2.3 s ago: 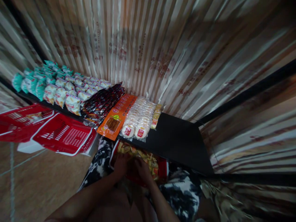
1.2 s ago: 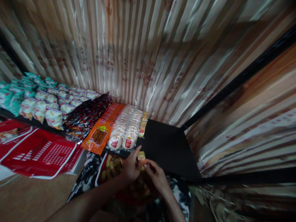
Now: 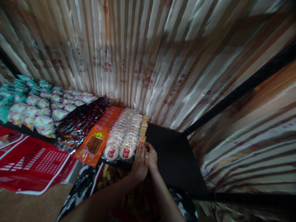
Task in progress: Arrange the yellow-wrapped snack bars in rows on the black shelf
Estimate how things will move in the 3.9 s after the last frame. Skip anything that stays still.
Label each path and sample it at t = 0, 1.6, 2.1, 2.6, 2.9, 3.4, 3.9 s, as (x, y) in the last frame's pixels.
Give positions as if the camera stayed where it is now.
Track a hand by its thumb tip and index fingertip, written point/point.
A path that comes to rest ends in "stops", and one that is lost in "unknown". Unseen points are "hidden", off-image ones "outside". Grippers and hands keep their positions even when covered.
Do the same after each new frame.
yellow-wrapped snack bar: hidden hidden hidden (128, 183) (135, 174) (145, 156) (141, 146)

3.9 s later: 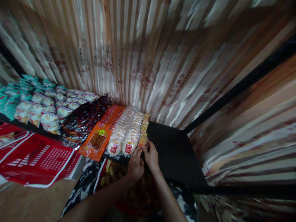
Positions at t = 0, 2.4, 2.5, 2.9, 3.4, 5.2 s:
yellow-wrapped snack bar: hidden hidden hidden (122, 171) (143, 152) (141, 150)
left hand: (140, 162)/(143, 149) (106, 169)/(107, 163) (106, 172)/(107, 164) (117, 176)/(118, 172) (137, 159)/(140, 153) (113, 172)/(117, 166)
right hand: (144, 146)/(145, 141) (111, 165)/(110, 162) (110, 166)/(110, 162) (123, 178)/(123, 170) (144, 156)/(146, 153) (118, 173)/(116, 166)

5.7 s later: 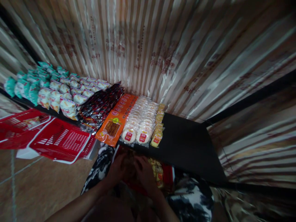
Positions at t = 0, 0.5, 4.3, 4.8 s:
yellow-wrapped snack bar: (130, 161) (149, 160) (166, 110) (166, 110)
left hand: (124, 166)/(127, 154) (142, 162)/(148, 148) (132, 151)/(133, 147) unknown
right hand: (136, 162)/(133, 157) (151, 168)/(151, 153) (134, 150)/(130, 148) unknown

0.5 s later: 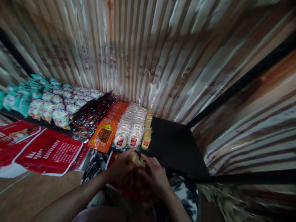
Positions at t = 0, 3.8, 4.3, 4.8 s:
yellow-wrapped snack bar: (137, 161) (154, 114) stops
left hand: (132, 164)/(137, 150) (124, 156)/(125, 152) unknown
right hand: (141, 169)/(141, 155) (127, 154)/(123, 153) unknown

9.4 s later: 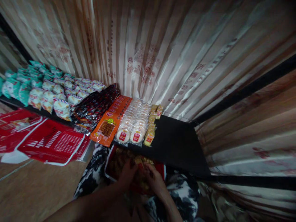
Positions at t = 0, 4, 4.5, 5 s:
yellow-wrapped snack bar: (141, 165) (158, 118) stops
right hand: (145, 171)/(142, 164) (128, 161)/(125, 155) (127, 162)/(123, 155) (132, 163)/(129, 159)

